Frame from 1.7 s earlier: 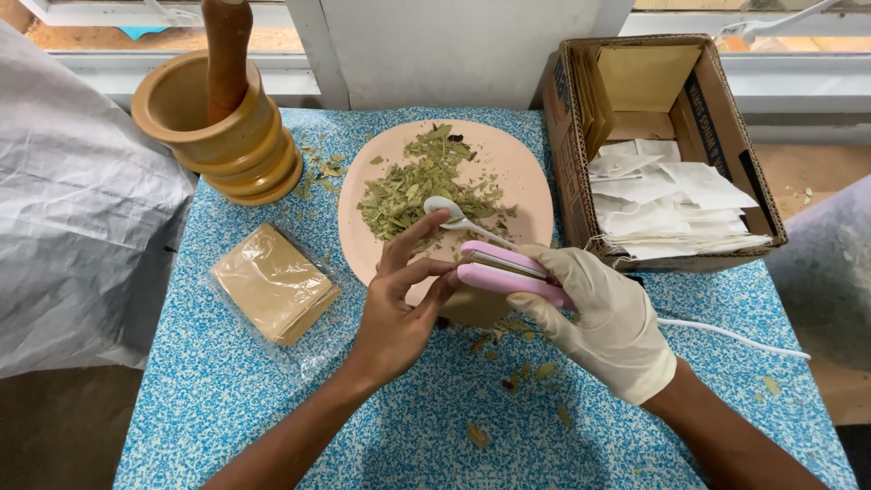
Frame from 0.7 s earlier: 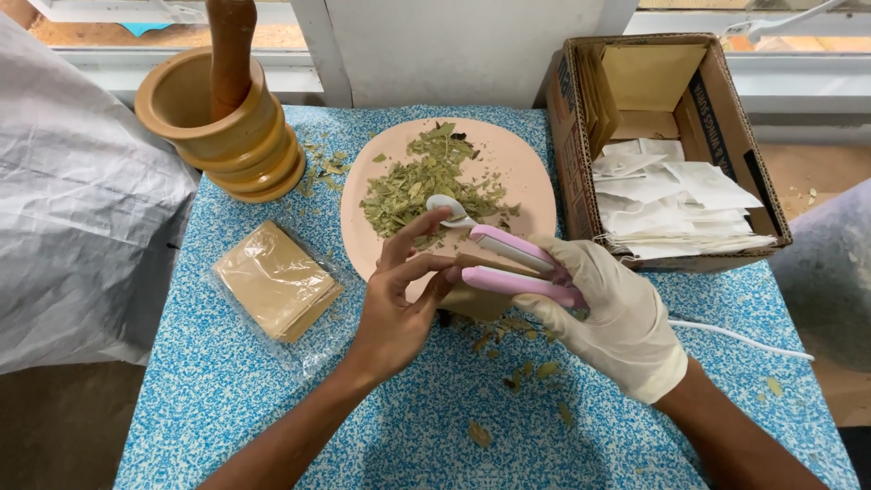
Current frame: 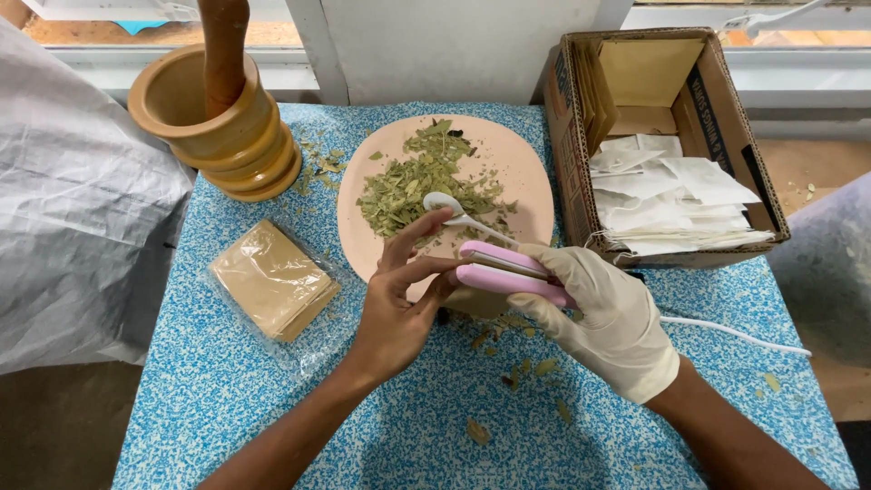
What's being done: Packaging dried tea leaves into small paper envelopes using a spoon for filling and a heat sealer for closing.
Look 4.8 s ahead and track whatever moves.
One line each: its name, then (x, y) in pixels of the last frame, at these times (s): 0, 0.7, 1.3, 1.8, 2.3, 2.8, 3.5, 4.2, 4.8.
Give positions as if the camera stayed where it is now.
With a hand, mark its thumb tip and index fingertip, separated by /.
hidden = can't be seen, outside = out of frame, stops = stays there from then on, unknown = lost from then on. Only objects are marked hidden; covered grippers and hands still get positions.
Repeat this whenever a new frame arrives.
pink handheld heat sealer: (512, 274) (514, 273) (523, 266) (519, 275) (523, 277) (534, 270) (536, 273) (538, 280) (530, 287)
small brown paper envelope: (479, 293) (482, 292) (490, 291) (488, 301) (490, 300) (497, 298) (497, 296) (498, 296) (495, 302)
left hand: (460, 276)/(472, 259) (464, 277)/(474, 261) (464, 284)/(473, 258) (464, 289)/(473, 260) (468, 292)/(477, 261) (470, 290)/(477, 276) (465, 285)/(472, 286) (474, 297)/(472, 289) (478, 304)/(478, 288)
right hand: (517, 305)/(523, 248) (521, 298)/(526, 252) (530, 290)/(527, 253) (527, 299)/(513, 251) (532, 301)/(526, 263) (540, 291)/(543, 256) (542, 287)/(545, 259) (547, 301)/(550, 261) (534, 308)/(547, 264)

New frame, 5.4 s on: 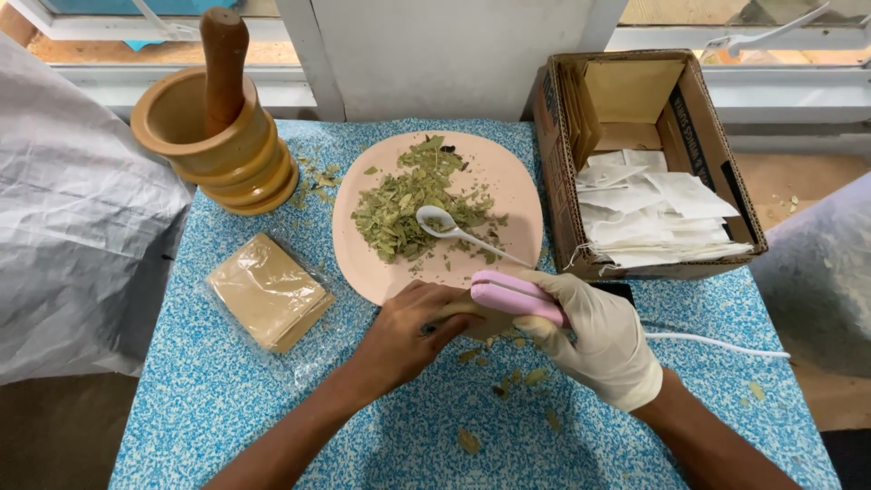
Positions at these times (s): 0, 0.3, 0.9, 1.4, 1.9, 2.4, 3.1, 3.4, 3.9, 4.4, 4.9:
left hand: (470, 321)/(474, 305) (470, 319)/(472, 302) (473, 315)/(473, 312) (472, 312)/(470, 314) (472, 311)/(470, 314) (473, 312)/(469, 308) (471, 305)/(463, 306) (473, 306)/(465, 305) (473, 306)/(463, 305) (473, 305)/(467, 304) (475, 296)/(474, 289)

